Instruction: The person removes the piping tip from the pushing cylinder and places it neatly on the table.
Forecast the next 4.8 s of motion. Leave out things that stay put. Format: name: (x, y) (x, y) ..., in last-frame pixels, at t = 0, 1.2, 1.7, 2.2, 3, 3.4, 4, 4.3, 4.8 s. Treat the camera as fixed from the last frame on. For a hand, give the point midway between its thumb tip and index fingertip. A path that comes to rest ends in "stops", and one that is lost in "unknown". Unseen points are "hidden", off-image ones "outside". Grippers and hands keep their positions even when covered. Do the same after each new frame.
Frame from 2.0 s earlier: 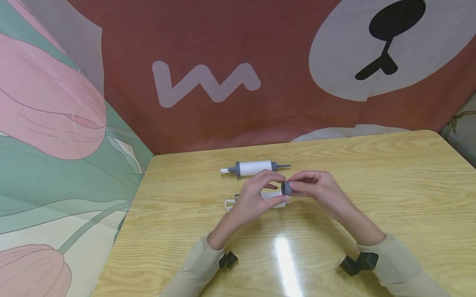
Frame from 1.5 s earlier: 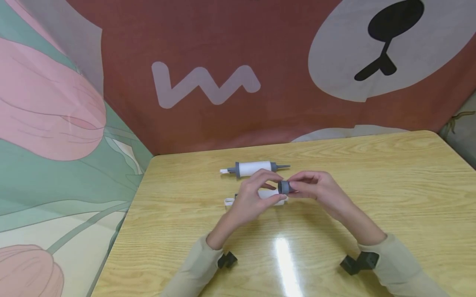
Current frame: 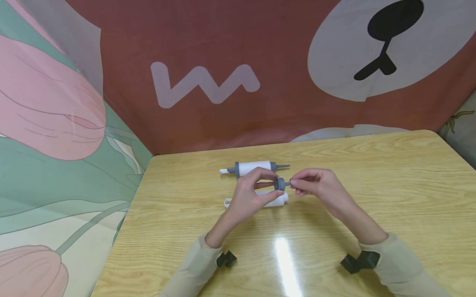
long gray piping tip: (288, 184) (287, 186) (287, 185) (287, 185) (285, 184) (276, 185) (278, 187) stops

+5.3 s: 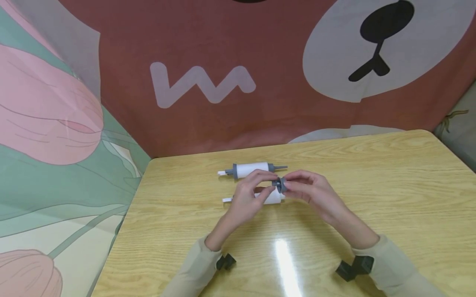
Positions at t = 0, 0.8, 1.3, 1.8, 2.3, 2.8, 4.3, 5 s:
gray screw ring cap: (283, 185) (283, 182) (286, 180) (288, 179) (292, 178) (293, 178) (296, 185) (298, 189)
left hand: (279, 184) (277, 181) (275, 180) (274, 180) (272, 179) (270, 178) (272, 188) (275, 194)
right hand: (286, 181) (287, 179) (289, 178) (291, 176) (294, 175) (295, 176) (299, 182) (301, 187)

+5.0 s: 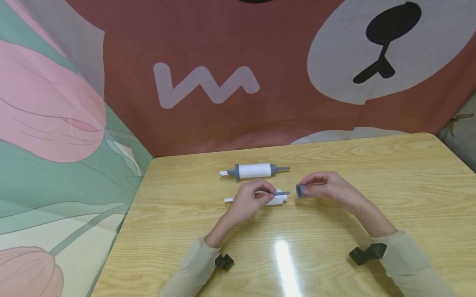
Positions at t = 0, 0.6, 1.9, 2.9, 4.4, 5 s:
gray screw ring cap: (300, 191) (301, 192) (300, 194) (301, 194) (301, 200) (298, 202)
long gray piping tip: (280, 193) (280, 194) (280, 196) (278, 198) (278, 208) (276, 206)
white plunger cylinder without tip: (266, 198) (266, 198) (265, 195) (264, 193) (258, 186) (256, 186)
left hand: (277, 196) (277, 196) (276, 198) (276, 199) (276, 209) (275, 208)
right hand: (304, 189) (304, 189) (303, 192) (304, 193) (303, 200) (300, 202)

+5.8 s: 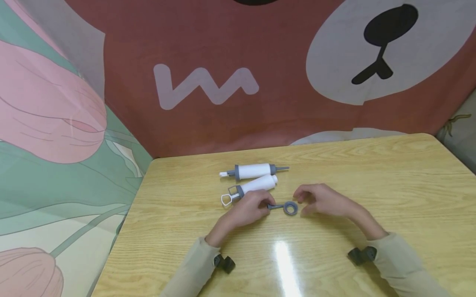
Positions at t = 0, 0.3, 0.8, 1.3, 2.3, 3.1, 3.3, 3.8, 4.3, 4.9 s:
white plunger cylinder with gray tip: (254, 171) (254, 171) (254, 171) (254, 171) (254, 171) (253, 171) (253, 171) (256, 173) (261, 165) (264, 162)
left hand: (275, 208) (275, 209) (261, 187) (237, 158) (242, 149) (244, 167) (243, 168) (249, 172) (254, 161) (257, 160)
right hand: (298, 206) (298, 207) (304, 190) (303, 168) (287, 154) (285, 166) (285, 167) (284, 168) (289, 157) (286, 156)

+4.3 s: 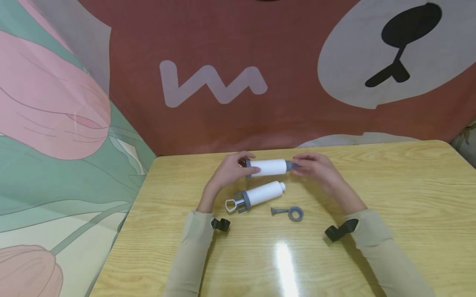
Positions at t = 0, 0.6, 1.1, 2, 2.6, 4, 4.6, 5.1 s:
white plunger cylinder with gray tip: (267, 167) (271, 165) (275, 161) (281, 163) (279, 159) (291, 165) (294, 170) (299, 172)
left hand: (260, 163) (263, 162) (262, 159) (268, 161) (264, 157) (278, 166) (281, 172) (284, 172)
right hand: (296, 160) (293, 159) (299, 155) (303, 156) (303, 152) (312, 155) (317, 156) (328, 157)

